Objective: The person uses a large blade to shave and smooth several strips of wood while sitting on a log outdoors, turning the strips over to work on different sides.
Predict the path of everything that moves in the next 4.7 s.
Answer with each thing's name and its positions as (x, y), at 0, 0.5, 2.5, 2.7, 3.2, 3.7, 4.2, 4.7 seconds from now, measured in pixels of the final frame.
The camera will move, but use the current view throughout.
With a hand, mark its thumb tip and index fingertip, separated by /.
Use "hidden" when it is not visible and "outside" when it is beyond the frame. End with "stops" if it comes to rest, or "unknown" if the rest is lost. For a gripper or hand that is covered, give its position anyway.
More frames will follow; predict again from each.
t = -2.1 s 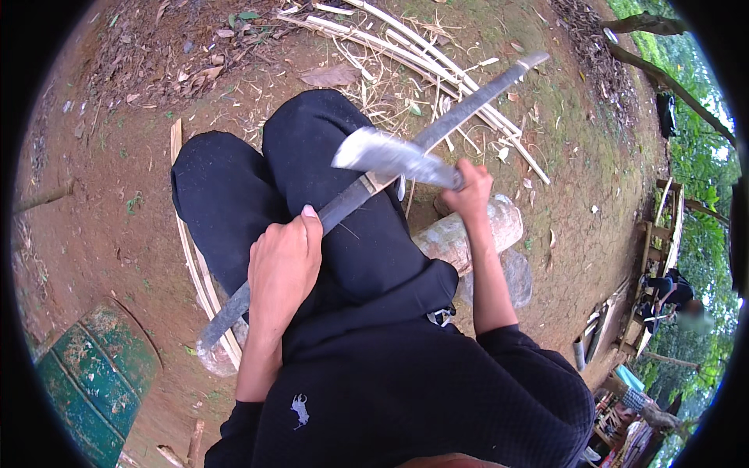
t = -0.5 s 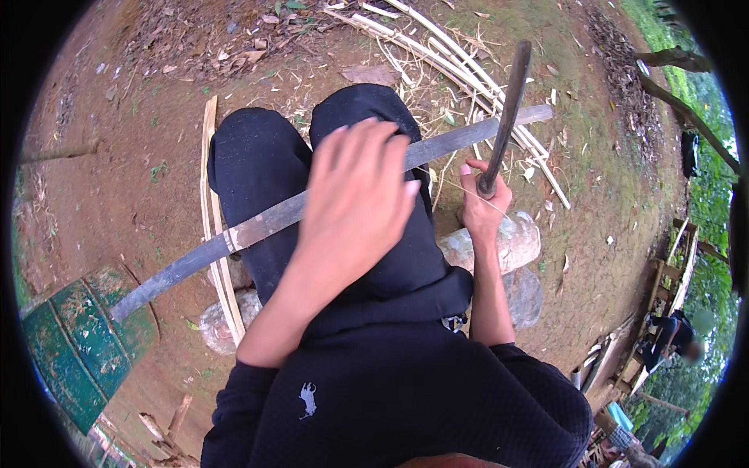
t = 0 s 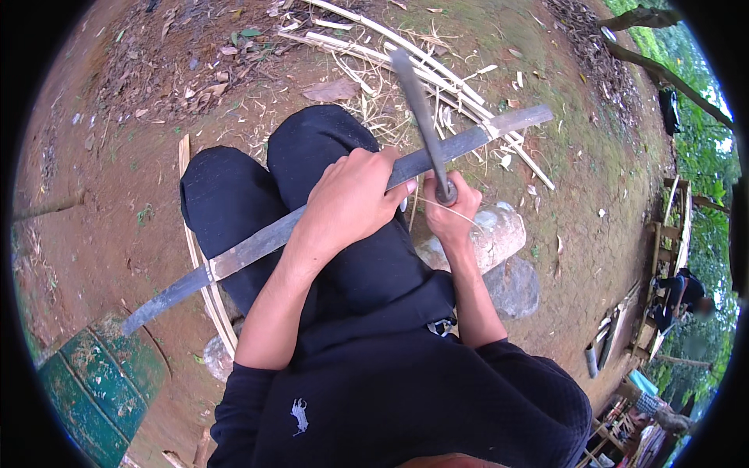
machete with wooden handle: (426, 135) (358, 158) (553, 132) (522, 128) (493, 119) (455, 106) (458, 105) (486, 107)
long bamboo strip with dark outer skin: (334, 202) (329, 205) (327, 202) (331, 199) (298, 225) (306, 240) (350, 175) (239, 9)
left hand: (405, 189)/(387, 174) (399, 189)/(388, 176) (393, 176)/(358, 177) (400, 179)/(364, 181) (366, 186)/(357, 159) (200, 338)/(194, 342) (237, 293)/(253, 324) (268, 137)/(294, 142)
right hand: (427, 179)/(438, 188) (411, 186)/(421, 182) (524, 155)/(521, 163) (487, 169)/(490, 180) (458, 166)/(463, 181) (427, 163)/(437, 178) (426, 164)/(437, 182) (431, 166)/(430, 168)

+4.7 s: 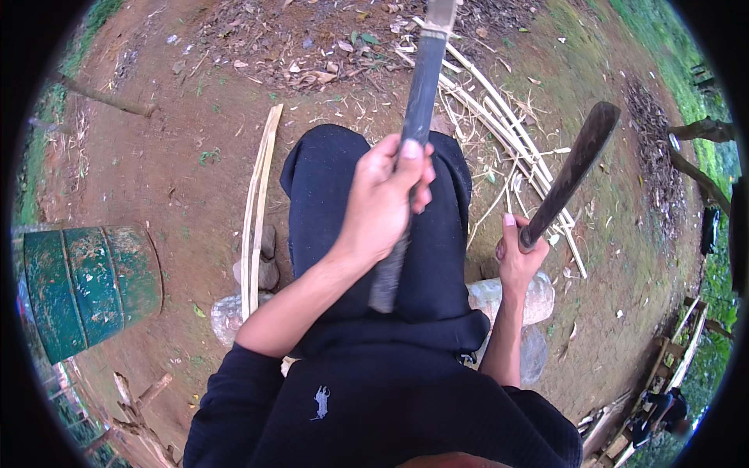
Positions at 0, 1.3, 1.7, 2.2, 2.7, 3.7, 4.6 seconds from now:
machete with wooden handle: (564, 185) (616, 234) (611, 224) (591, 192) (464, 153) (441, 167) (581, 184)
long bamboo strip with dark outer skin: (434, 29) (354, 137) (356, 130) (419, 183) (411, 189) stops
left hand: (418, 141)/(430, 154) (260, 164)/(260, 147) (352, 124)/(326, 116) (430, 195)/(399, 183) (426, 189)/(401, 191) (425, 187)/(401, 190) (422, 184)/(398, 189)
right hand: (507, 218)/(505, 219) (593, 230)/(583, 253) (588, 220)/(577, 228) (537, 225)/(532, 245) (478, 214)/(486, 217) (482, 209)/(488, 211) (558, 219)/(556, 226)

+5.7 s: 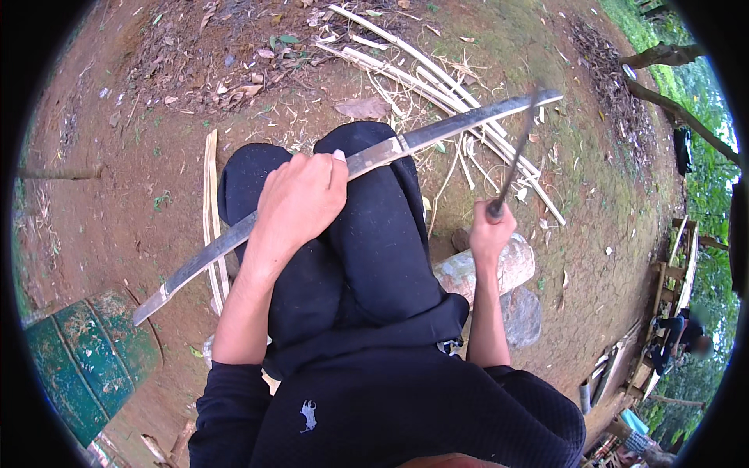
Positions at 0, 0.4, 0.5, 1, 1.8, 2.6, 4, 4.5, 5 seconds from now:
machete with wooden handle: (518, 152) (365, 150) (361, 154) (519, 131) (364, 145) (506, 137) (527, 175) (530, 169) (436, 169)
long bamboo strip with dark outer skin: (328, 175) (330, 204) (329, 205) (325, 204) (333, 204) (332, 202) (326, 213) (338, 211) (456, 142)
left hand: (337, 155)/(324, 182) (342, 181)/(329, 205) (343, 185)/(330, 208) (334, 182)/(322, 211) (346, 182)/(332, 210) (342, 181)/(328, 211) (300, 207)/(290, 195) (208, 278)/(209, 309) (341, 210)/(345, 252)
right hand: (480, 200)/(482, 212) (420, 198)/(431, 197) (419, 199)/(429, 197) (499, 174)/(501, 181) (417, 188)/(429, 193) (494, 184)/(493, 191) (502, 199)/(508, 208) (498, 195)/(501, 204) (448, 211)/(451, 222)

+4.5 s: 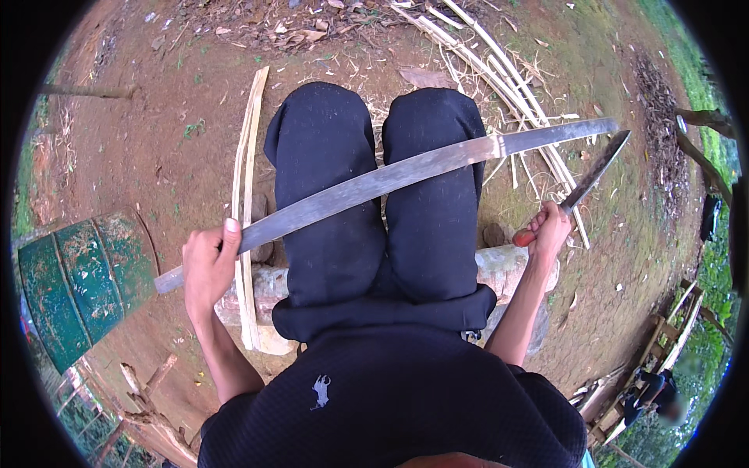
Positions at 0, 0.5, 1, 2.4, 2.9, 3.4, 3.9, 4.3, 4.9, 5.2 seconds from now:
machete with wooden handle: (583, 187) (504, 160) (395, 177) (584, 156) (576, 149) (586, 149) (602, 176) (624, 177) (604, 139) (606, 133)
long bamboo strip with dark outer skin: (398, 175) (545, 142) (511, 162) (471, 175) (500, 134) outside (314, 74) (316, 173) (341, 201) (334, 193)
left hand: (239, 216)/(231, 250) (417, 175)/(405, 220) (431, 207)/(430, 212) (390, 208)/(379, 237) (413, 181)/(422, 204) (476, 118)/(483, 121) (466, 147)/(444, 131) (467, 189)/(453, 173) (317, 204)/(272, 189) (327, 210)/(271, 211)
right hand: (547, 202)/(548, 211) (505, 205)/(505, 216) (468, 213)/(478, 209) (549, 183)/(551, 192) (529, 187)/(529, 203) (525, 182)/(517, 183) (546, 231)/(531, 209) (575, 197)/(571, 200) (564, 166)/(561, 175) (569, 172)/(577, 169)

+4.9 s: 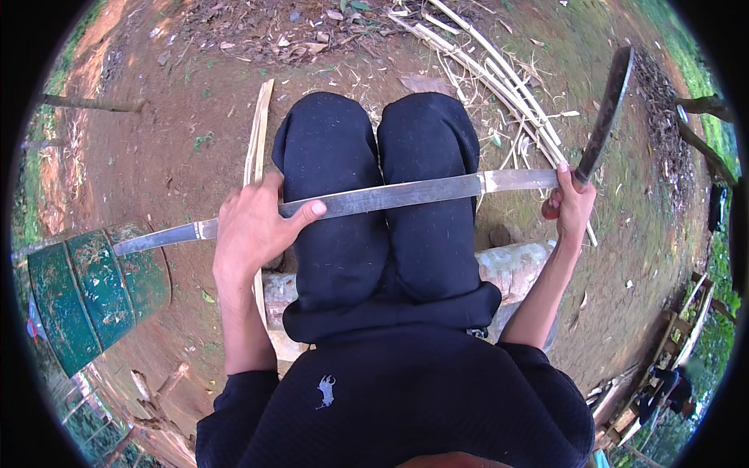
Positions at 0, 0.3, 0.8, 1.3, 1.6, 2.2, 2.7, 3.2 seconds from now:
machete with wooden handle: (599, 131) (601, 125) (456, 124) (519, 124) (512, 131) (563, 130) (574, 157) (591, 156)
long bamboo strip with dark outer skin: (345, 202) (339, 194) (390, 167) (377, 178) (386, 175) (381, 174) (385, 177) (357, 126)
left hand: (322, 204)/(280, 192) (332, 209)/(279, 212) (395, 177)/(351, 187) (396, 182)/(355, 191) (403, 180)/(361, 189) (398, 183)/(358, 188) (403, 181)/(359, 187) (439, 126)/(394, 113)
right hand: (562, 161)/(560, 170) (566, 166)/(576, 164) (482, 187)/(491, 188) (523, 180)/(525, 187) (510, 187)/(512, 195) (545, 183)/(544, 188) (556, 191)/(555, 201) (574, 172)/(543, 151)

